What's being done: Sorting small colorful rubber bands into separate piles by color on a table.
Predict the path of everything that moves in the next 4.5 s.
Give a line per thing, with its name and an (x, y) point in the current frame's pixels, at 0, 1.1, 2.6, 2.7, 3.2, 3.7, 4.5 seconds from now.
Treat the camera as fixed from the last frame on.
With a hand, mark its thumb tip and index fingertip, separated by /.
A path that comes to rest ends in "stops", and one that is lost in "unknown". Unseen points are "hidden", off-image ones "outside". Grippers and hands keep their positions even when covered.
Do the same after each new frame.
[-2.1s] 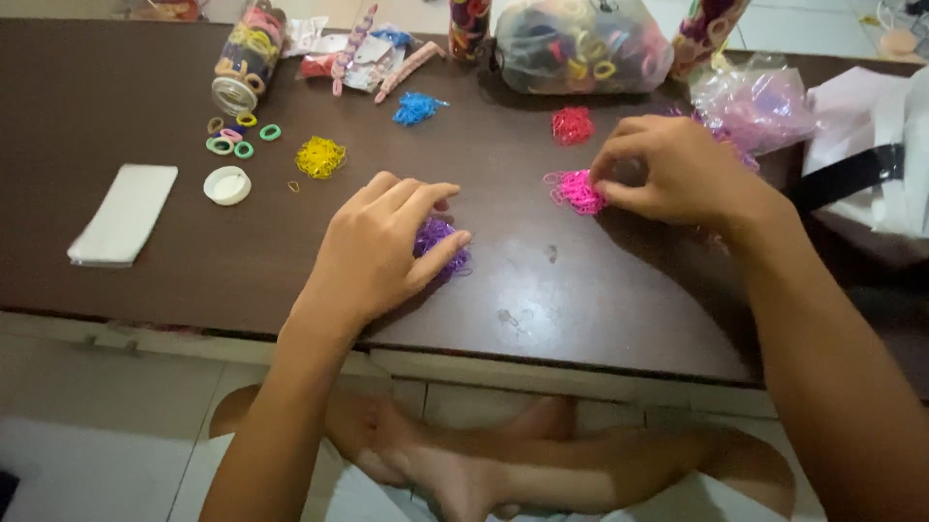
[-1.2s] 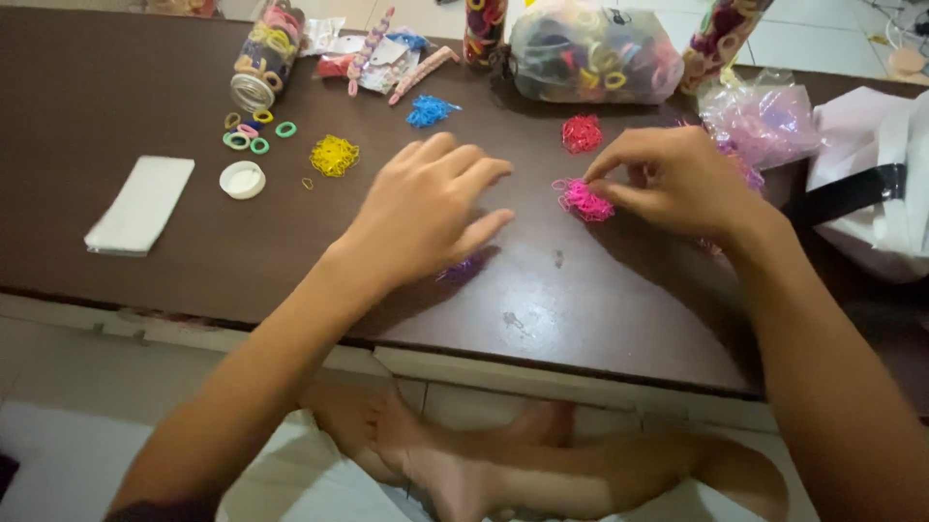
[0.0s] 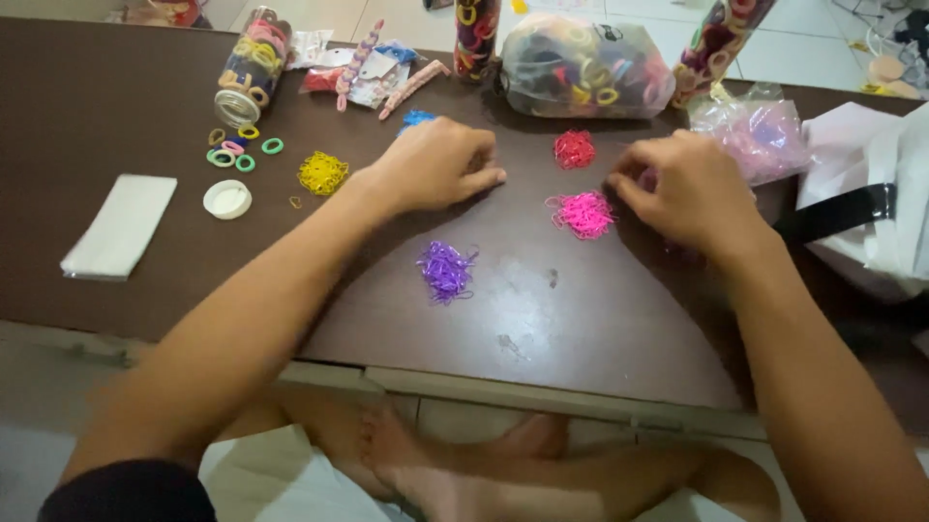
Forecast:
left hand: (494, 175)/(475, 166) (497, 168)/(489, 151) stops
right hand: (620, 186)/(624, 178) (624, 163)/(612, 154) (725, 192)/(711, 178) (723, 195)/(710, 177) (723, 195)/(717, 178) (716, 193)/(719, 180) (645, 146)/(640, 67)

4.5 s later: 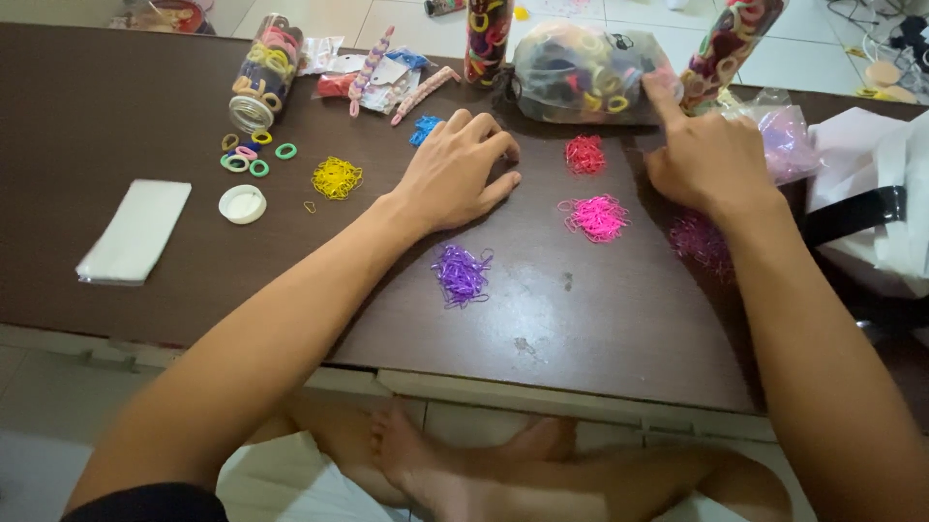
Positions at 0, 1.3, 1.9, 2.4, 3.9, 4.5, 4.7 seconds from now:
left hand: (515, 175)/(509, 155) (514, 176)/(509, 155) (515, 179)/(510, 160) (518, 179)/(514, 160) (519, 192)/(518, 168) (521, 196)/(522, 176) (521, 198)/(522, 178)
right hand: (660, 152)/(656, 74) (662, 156)/(654, 77) (658, 160)/(657, 82) (696, 160)/(697, 135) (717, 183)/(717, 173) (662, 196)/(663, 184) (665, 200)/(669, 184)

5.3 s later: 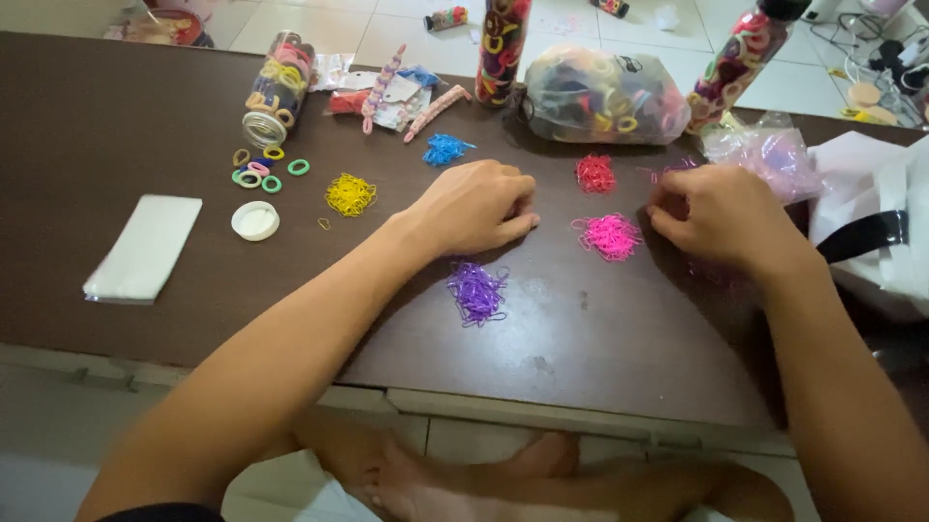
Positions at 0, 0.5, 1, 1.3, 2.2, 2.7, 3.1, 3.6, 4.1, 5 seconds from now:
left hand: (530, 220)/(513, 211) (530, 219)/(513, 214) (531, 220)/(514, 214) (530, 202)/(526, 186) (523, 203)/(519, 188) (523, 205)/(519, 189) (521, 207)/(518, 190) (522, 208)/(520, 190) (521, 210)/(519, 193) (518, 211)/(513, 195)
right hand: (662, 218)/(669, 205) (660, 218)/(667, 208) (672, 207)/(669, 196) (739, 190)/(729, 178) (736, 223)/(723, 218) (732, 218)/(730, 211) (732, 199)/(736, 195) (733, 184)/(734, 173) (710, 215)/(702, 197) (666, 183)/(663, 176)

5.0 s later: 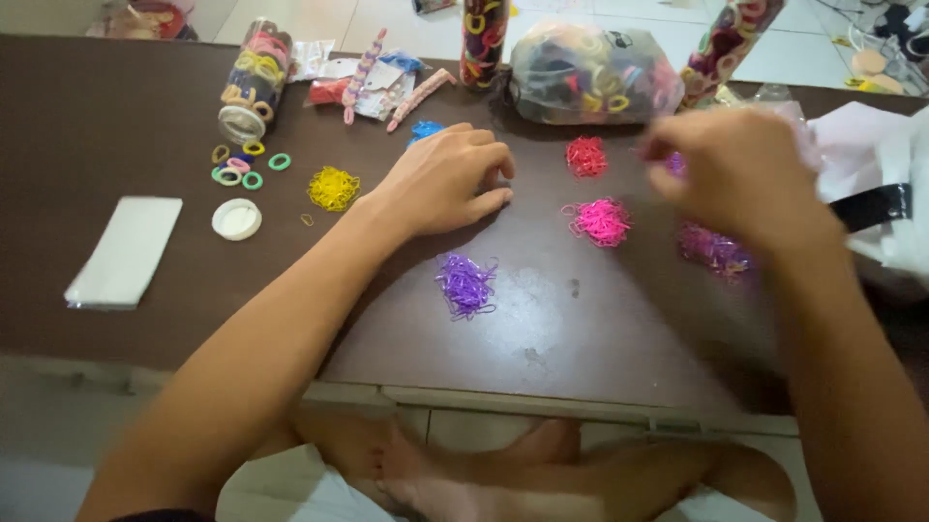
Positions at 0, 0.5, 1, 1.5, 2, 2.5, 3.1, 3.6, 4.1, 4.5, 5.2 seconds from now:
small purple rubber band: hidden hidden hidden hidden hidden hidden hidden (539, 186) (540, 169) (539, 162) (534, 175)
left hand: (502, 194)/(496, 177) (493, 192)/(488, 174) (497, 192)/(494, 177) (502, 192)/(497, 175) (510, 195)/(513, 174) (511, 201)/(506, 183) (502, 192)/(499, 173) (532, 198)/(530, 181) (535, 183)/(537, 166) (534, 174)/(533, 154) (535, 176)/(526, 170)
right hand: (656, 158)/(653, 150) (544, 184)/(554, 178) (551, 186)/(564, 182) (565, 187)/(563, 174) (614, 176)/(604, 159) (592, 191)/(589, 186) (580, 196)/(575, 184) (550, 191)/(542, 180) (551, 167)/(542, 155) (553, 162)/(549, 149) (534, 176)/(540, 172)

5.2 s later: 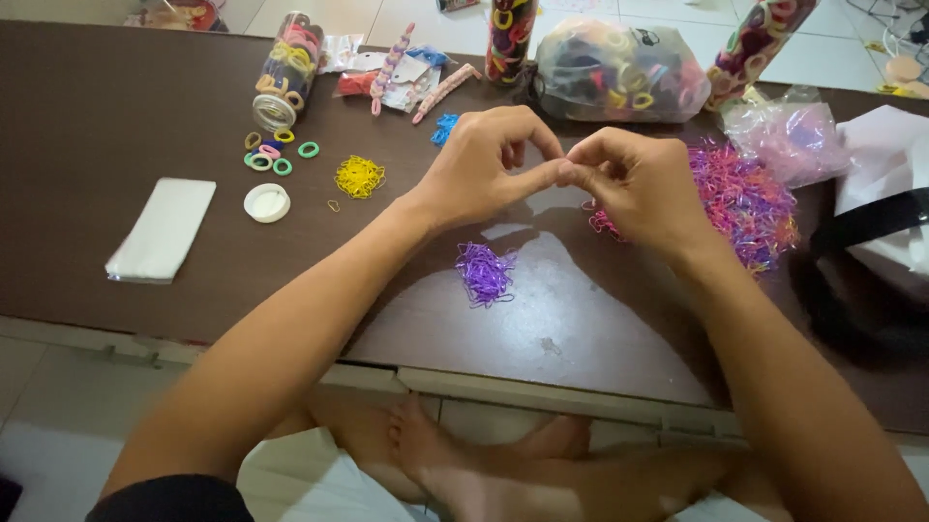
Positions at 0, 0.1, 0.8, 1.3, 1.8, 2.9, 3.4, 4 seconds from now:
small purple rubber band: (565, 167) (560, 169) (492, 252) hidden hidden hidden hidden hidden
small yellow rubber band: hidden hidden (562, 184) (548, 179) (366, 175) hidden hidden hidden
left hand: (565, 168)/(557, 161) (557, 172)/(546, 172) (491, 245)/(480, 243) (544, 182)/(550, 174) (349, 170)/(354, 146) (538, 214)/(524, 202) (541, 214)/(529, 203) (539, 218)/(532, 208)
right hand: (564, 169)/(570, 165) (560, 172)/(569, 171) (565, 176)/(572, 178) (552, 182)/(559, 175) (584, 153)/(588, 154) (700, 149)/(696, 140) (698, 161)/(699, 144) (728, 201)/(713, 190)

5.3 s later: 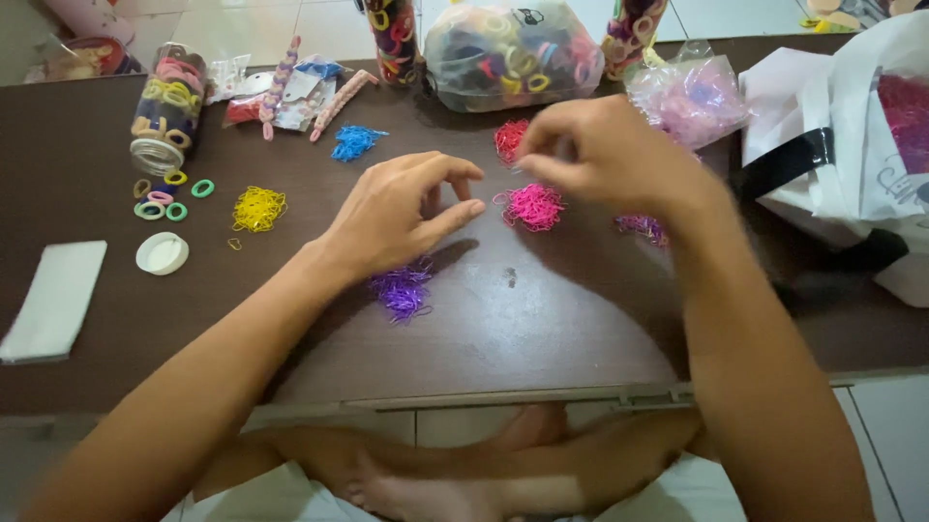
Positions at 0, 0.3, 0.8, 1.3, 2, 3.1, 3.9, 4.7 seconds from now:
small blue rubber band: (515, 168) (465, 171) (365, 124) hidden hidden hidden hidden hidden
left hand: (474, 209)/(474, 177) (448, 174)/(451, 169) (350, 126)/(350, 124) (395, 151)/(394, 131) (456, 204)/(461, 192) (407, 287)/(400, 247) (430, 309)/(406, 251) (255, 461)/(212, 463)
right hand: (536, 166)/(528, 161) (482, 178)/(480, 171) (538, 143)/(532, 128) (617, 105)/(618, 101) (607, 158)/(605, 142) (519, 256)/(514, 246) (594, 263)/(592, 245) (581, 267)/(578, 267)

